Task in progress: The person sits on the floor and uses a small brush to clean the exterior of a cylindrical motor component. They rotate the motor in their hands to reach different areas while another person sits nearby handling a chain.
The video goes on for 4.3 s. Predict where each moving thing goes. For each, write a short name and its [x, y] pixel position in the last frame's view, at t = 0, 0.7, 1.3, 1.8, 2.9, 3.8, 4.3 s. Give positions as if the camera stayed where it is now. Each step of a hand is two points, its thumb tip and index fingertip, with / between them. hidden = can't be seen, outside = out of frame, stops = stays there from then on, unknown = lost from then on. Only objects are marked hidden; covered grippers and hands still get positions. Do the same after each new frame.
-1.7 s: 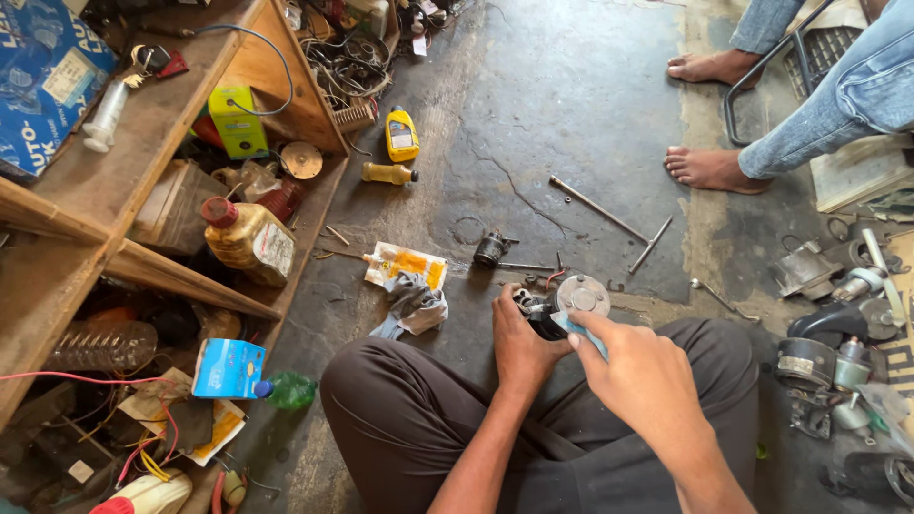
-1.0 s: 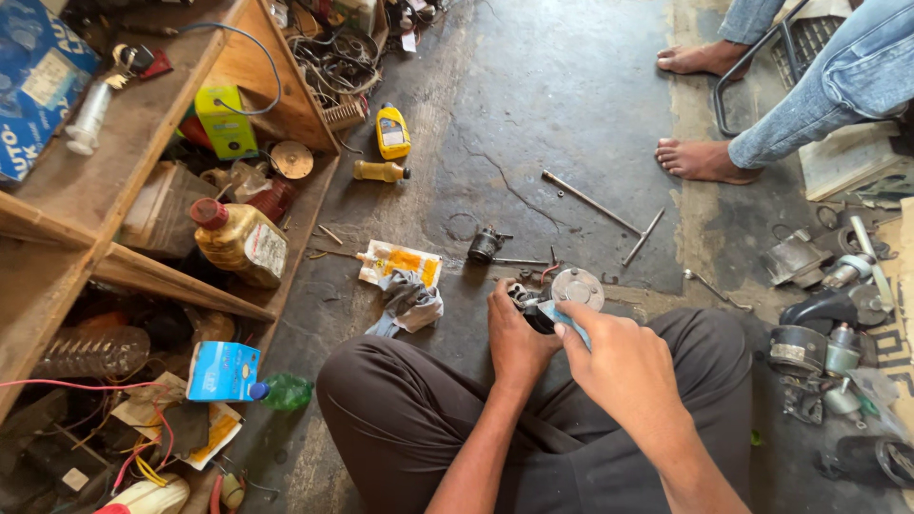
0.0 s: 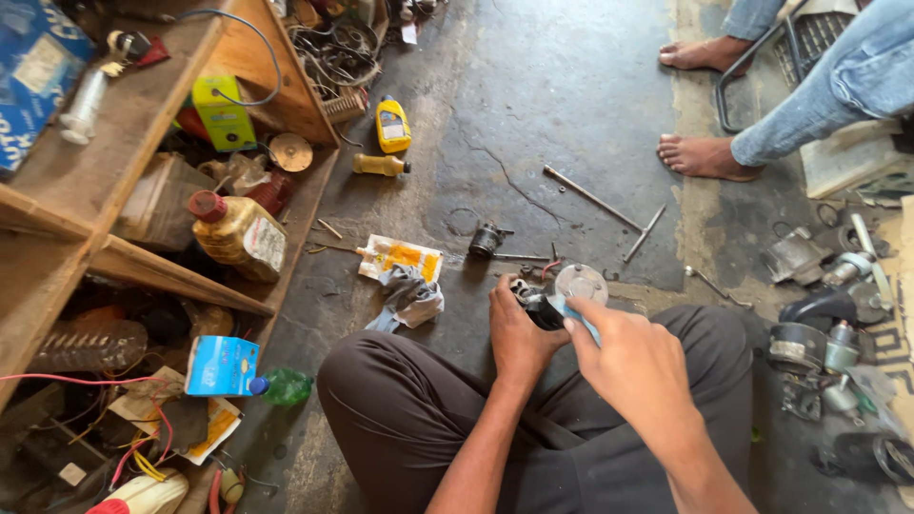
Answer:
small light-blue brush: [573, 316] [571, 310] [571, 303] [571, 308] [585, 298] stops
right hand: [571, 321]/[572, 302] [568, 317]/[570, 300] [572, 313]/[572, 295] [571, 314]/[573, 294] [583, 313]/[578, 291] stops

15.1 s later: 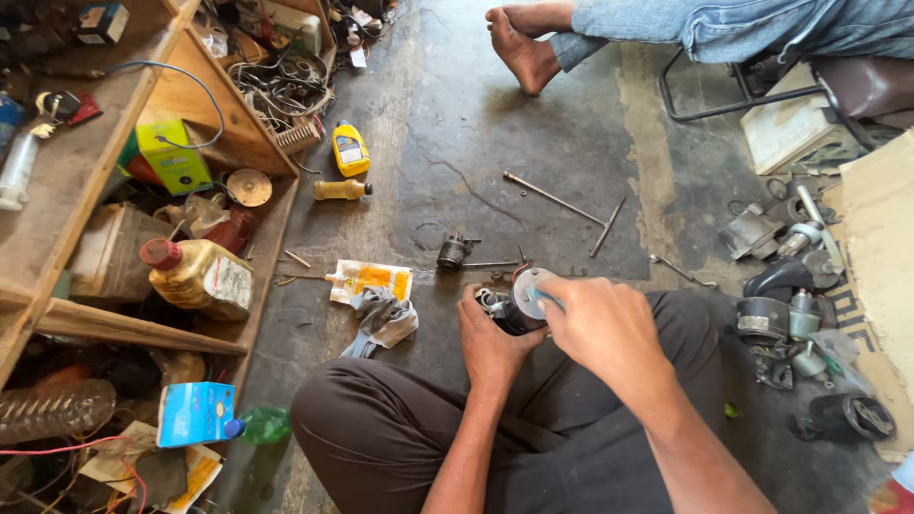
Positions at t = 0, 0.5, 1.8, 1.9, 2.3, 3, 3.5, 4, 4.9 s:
small light-blue brush: [546, 298] [540, 289] [540, 296] [540, 290] [543, 294] [570, 325] [567, 321] [569, 320] [550, 315]
right hand: [544, 303]/[540, 285] [546, 302]/[545, 285] [540, 304]/[541, 287] [542, 300]/[540, 280] [538, 302]/[536, 278] [561, 330]/[564, 312] [549, 325]/[552, 307] [552, 328]/[552, 307] [545, 325]/[543, 306]

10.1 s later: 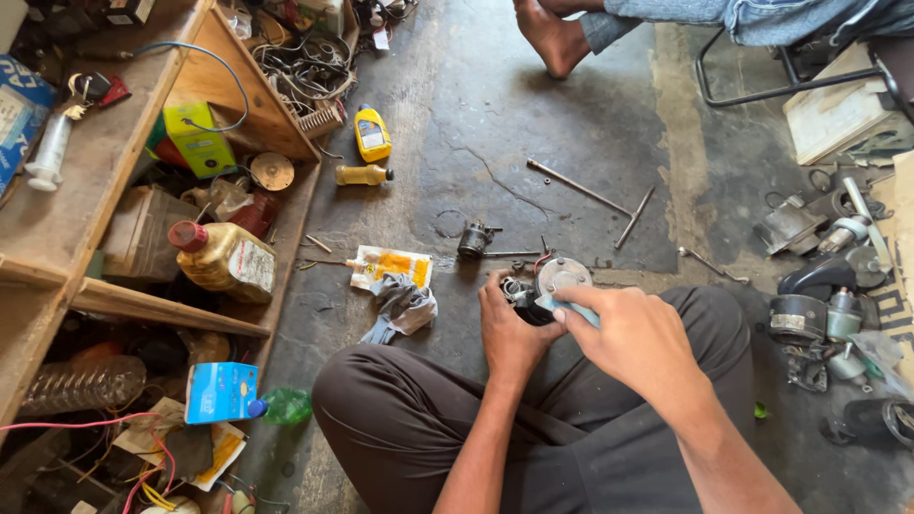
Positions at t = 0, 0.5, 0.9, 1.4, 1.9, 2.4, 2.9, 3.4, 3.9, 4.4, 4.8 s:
small light-blue brush: [567, 307] [566, 304] [560, 298] [562, 298] [566, 300] [565, 304] [662, 310] [646, 338] [656, 315] [608, 313] [595, 302]
left hand: [567, 316]/[501, 269] [565, 313]/[498, 268] [566, 311]/[498, 267] [566, 314]/[500, 268] [567, 315]/[500, 269] [566, 313]/[499, 270] [568, 329]/[502, 279] [569, 336]/[508, 278] [579, 321]/[539, 244] [578, 309]/[558, 265] [583, 301]/[557, 260]
right hand: [559, 313]/[558, 293] [558, 309]/[557, 291] [558, 310]/[557, 291] [559, 309]/[559, 291] [558, 309]/[558, 289] [558, 312]/[559, 294] [661, 328]/[664, 304] [647, 362]/[669, 331] [657, 340]/[663, 308] [600, 314]/[604, 300] [589, 301]/[591, 292]

